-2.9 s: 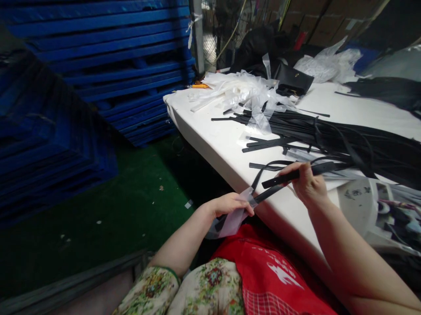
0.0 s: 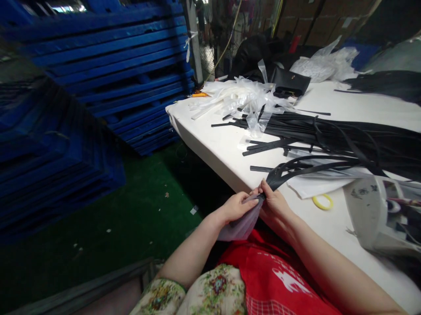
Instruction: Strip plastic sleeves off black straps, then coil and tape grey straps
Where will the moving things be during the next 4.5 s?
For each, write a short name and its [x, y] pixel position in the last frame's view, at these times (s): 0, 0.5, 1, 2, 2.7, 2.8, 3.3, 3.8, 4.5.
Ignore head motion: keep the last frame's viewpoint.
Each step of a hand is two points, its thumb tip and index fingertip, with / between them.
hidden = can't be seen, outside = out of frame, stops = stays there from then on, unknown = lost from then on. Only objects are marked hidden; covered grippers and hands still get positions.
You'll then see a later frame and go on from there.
bunch of black straps: [275, 178] [271, 186] [258, 181] [240, 182] [250, 186] [250, 187] [255, 189] [257, 188] [260, 171]
bunch of clear plastic sleeves: [241, 226] [235, 229] [218, 227] [211, 227] [220, 227] [221, 226] [225, 227] [229, 225] [229, 217]
left hand: [259, 201]/[254, 204] [258, 203]/[262, 217] [240, 200]/[241, 214] [230, 196]/[233, 210] [237, 198]/[240, 214] [240, 196]/[243, 211] [245, 197]/[247, 213] [245, 196]/[249, 212] [254, 171]/[257, 189]
right hand: [262, 182]/[261, 193] [280, 157]/[279, 165] [265, 152]/[268, 156] [249, 151]/[251, 154] [263, 148]/[266, 154] [261, 150]/[262, 157] [270, 148]/[270, 156] [269, 149]/[267, 156] [282, 119]/[275, 132]

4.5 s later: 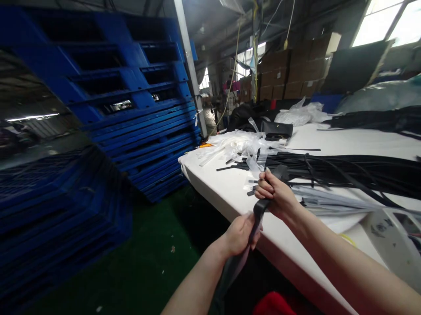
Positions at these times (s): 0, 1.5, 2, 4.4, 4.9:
bunch of black straps: [259, 212] [273, 159] [295, 147] outside outside
bunch of clear plastic sleeves: [238, 265] [244, 230] [247, 250] outside hidden
left hand: [254, 213]/[262, 231] [267, 174]/[276, 194] [289, 180]/[283, 198] unknown
right hand: [265, 169]/[263, 178] [302, 47]/[287, 84] outside/[342, 21] unknown

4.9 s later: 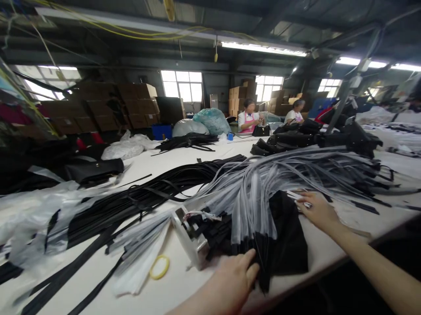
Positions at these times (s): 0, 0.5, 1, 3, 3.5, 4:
left hand: [248, 286]/[257, 268] outside outside unknown
right hand: [297, 203]/[298, 202] [264, 239]/[263, 235] [155, 295]/[158, 274] outside unknown

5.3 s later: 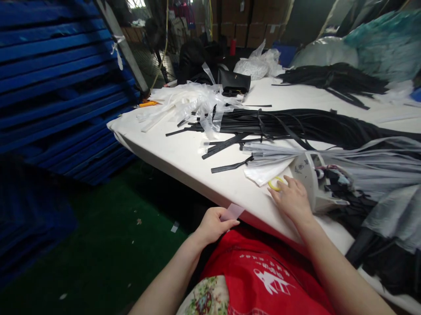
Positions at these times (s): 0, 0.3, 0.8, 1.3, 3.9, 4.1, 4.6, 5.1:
long translucent plastic sleeves: [232, 213] [235, 212] [233, 212] [233, 217] [154, 245] [188, 248] [222, 215] [221, 216]
right hand: [272, 189]/[277, 183] [253, 207]/[249, 203] [243, 209]/[246, 214] [236, 216]/[244, 221] [181, 221]/[183, 224] [196, 218]/[199, 221] [258, 189]/[259, 184] [262, 180]/[262, 176]

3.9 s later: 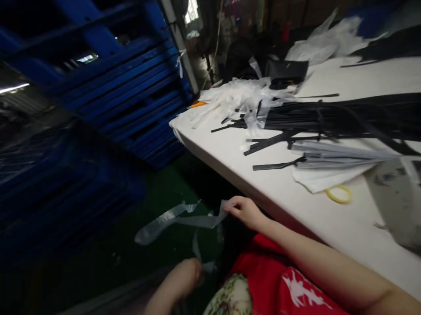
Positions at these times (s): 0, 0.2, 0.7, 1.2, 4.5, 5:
long translucent plastic sleeves: [201, 221] [228, 233] [263, 212] [262, 212] [232, 210] [257, 214]
right hand: [223, 208]/[224, 211] [236, 208]/[238, 212] [311, 193]/[312, 188] [317, 184]/[317, 180] [238, 207]/[237, 207] [260, 203]/[270, 209]

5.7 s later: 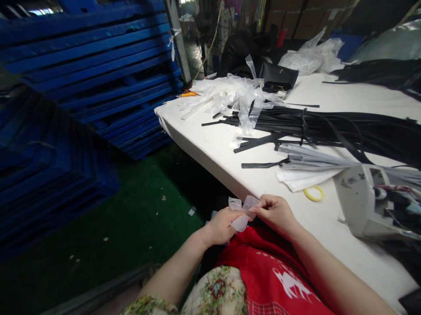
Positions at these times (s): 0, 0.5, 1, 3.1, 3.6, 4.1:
long translucent plastic sleeves: [241, 214] [238, 217] [240, 215] hidden [214, 211] [221, 216]
few long black straps: hidden hidden hidden [270, 139] [270, 164] [266, 164]
right hand: [250, 207]/[256, 213] [254, 207]/[253, 210] [254, 208]/[259, 211] [271, 131]/[275, 128] [291, 158]/[282, 150] [259, 161]/[265, 167]

